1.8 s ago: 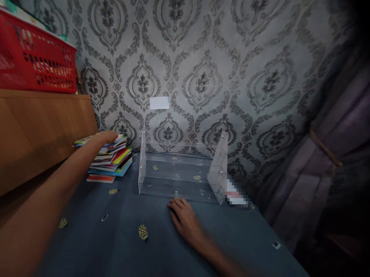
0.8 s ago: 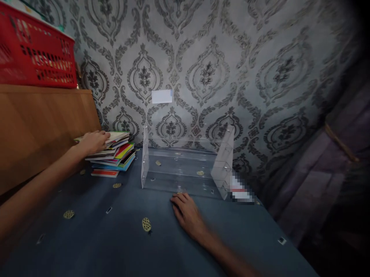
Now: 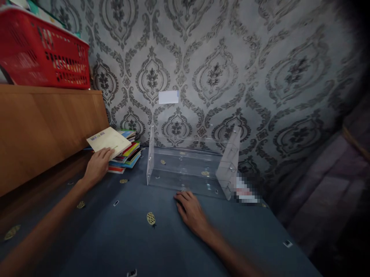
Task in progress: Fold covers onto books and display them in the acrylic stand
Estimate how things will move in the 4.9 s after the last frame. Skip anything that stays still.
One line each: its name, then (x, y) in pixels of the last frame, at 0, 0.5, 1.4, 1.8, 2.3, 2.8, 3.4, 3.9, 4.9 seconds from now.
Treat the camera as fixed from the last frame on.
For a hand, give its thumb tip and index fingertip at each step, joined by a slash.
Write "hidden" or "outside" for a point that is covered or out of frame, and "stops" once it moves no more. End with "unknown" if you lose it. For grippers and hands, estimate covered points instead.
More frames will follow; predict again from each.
pale yellow book: (109, 142) (109, 153) (108, 188) (112, 200) (128, 220) (136, 221) (196, 246) stops
left hand: (106, 159)/(114, 150) (116, 172)/(120, 157) (119, 200)/(125, 188) (125, 214)/(131, 202) (167, 244)/(175, 234) (122, 216)/(121, 206) (167, 200)/(158, 191) (154, 188)/(150, 184) (153, 190)/(152, 185)
right hand: (179, 203)/(173, 200) (178, 203)/(172, 200) (178, 203)/(172, 200) (176, 204)/(171, 200) (174, 201)/(171, 200) (192, 216)/(187, 208) (229, 219)/(224, 212) (229, 210)/(222, 205) (229, 211)/(224, 205)

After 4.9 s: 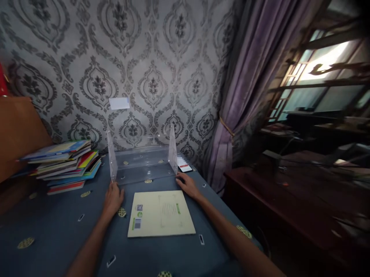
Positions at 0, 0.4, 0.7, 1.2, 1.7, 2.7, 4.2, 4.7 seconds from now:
left hand: (121, 188)/(120, 185) (124, 194)/(124, 188) (132, 198)/(138, 189) (138, 199)/(143, 194) (145, 198)/(147, 196) (147, 197)/(148, 195) (150, 209)/(152, 205) (150, 208)/(151, 205)
right hand: (177, 180)/(174, 178) (182, 185)/(179, 183) (184, 197)/(180, 194) (183, 193)/(179, 191) (151, 210)/(145, 205) (176, 197)/(171, 189) (150, 202)/(145, 202) (166, 193)/(161, 185)

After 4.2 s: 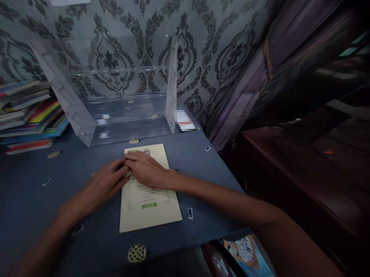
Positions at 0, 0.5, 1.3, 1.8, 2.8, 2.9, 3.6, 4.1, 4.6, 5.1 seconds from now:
pale yellow book: (148, 185) (147, 184) (145, 181) (136, 181) (123, 190) (123, 191) (121, 190) stops
left hand: (128, 177)/(134, 170) (129, 176)/(133, 170) (132, 173)/(136, 166) (127, 167)/(132, 159) (134, 191)/(134, 177) (148, 187)/(143, 175) (156, 175)/(155, 166) (157, 173)/(152, 171) (156, 173)/(153, 168) (157, 174)/(154, 166)
right hand: (130, 168)/(123, 167) (154, 157)/(149, 147) (153, 229)/(144, 193) (131, 235)/(129, 201) (162, 153)/(156, 153) (163, 152)/(156, 151) (165, 150)/(159, 150) (170, 147)/(162, 149) (172, 146)/(164, 148) (174, 147)/(165, 148)

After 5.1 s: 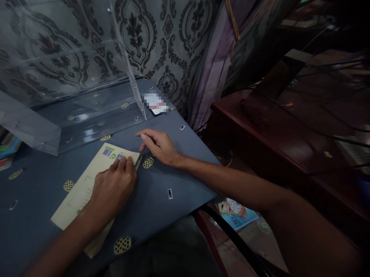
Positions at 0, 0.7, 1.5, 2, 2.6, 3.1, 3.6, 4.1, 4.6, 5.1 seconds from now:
pale yellow book: (99, 193) (100, 193) (99, 193) (103, 177) (105, 177) (105, 174) stops
left hand: (131, 166)/(130, 159) (133, 169)/(132, 159) (108, 237)/(119, 202) (131, 204)/(130, 181) (133, 199)/(137, 184) (133, 200)/(132, 182) (129, 202)/(136, 183) (129, 203)/(137, 185) (128, 204)/(136, 188) (128, 204)/(137, 188)
right hand: (140, 134)/(133, 138) (134, 149)/(135, 154) (135, 151)/(125, 148) (132, 156)/(122, 153) (132, 157)/(121, 154) (125, 147)/(116, 142) (131, 174)/(120, 176) (129, 179)/(121, 186) (129, 185)/(123, 191) (135, 197)/(132, 201)

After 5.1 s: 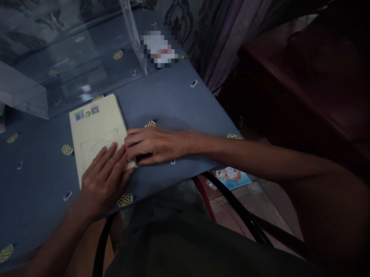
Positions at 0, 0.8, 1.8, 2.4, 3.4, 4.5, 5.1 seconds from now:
pale yellow book: (101, 138) (101, 139) (92, 148) (90, 147) (90, 148) (99, 146) (101, 145)
left hand: (129, 168)/(135, 153) (127, 168)/(134, 152) (130, 169)/(129, 156) (129, 170)/(131, 156) (122, 173)/(131, 157) (124, 179)/(136, 166) (118, 159)/(126, 146)
right hand: (135, 162)/(131, 165) (133, 164)/(134, 167) (133, 173)/(128, 168) (132, 170)/(131, 168) (134, 173)/(124, 176) (117, 126)/(111, 114) (116, 126)/(112, 111)

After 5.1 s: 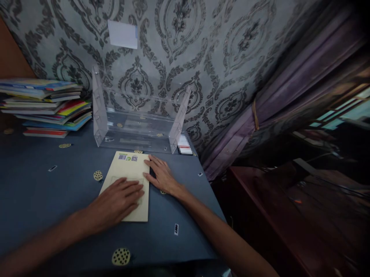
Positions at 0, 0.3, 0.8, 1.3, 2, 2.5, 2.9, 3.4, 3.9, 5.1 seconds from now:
left hand: (137, 204)/(145, 194) (137, 172)/(142, 164) (132, 166)/(137, 160) (132, 166)/(138, 159) (130, 165)/(137, 160) stops
right hand: (143, 174)/(144, 162) (143, 174)/(143, 161) (144, 174)/(143, 161) (141, 178)/(142, 162) (126, 228)/(115, 199) (128, 228)/(116, 199) (128, 227)/(116, 201) (127, 226)/(116, 200) (126, 227)/(116, 201) (133, 186)/(132, 174)

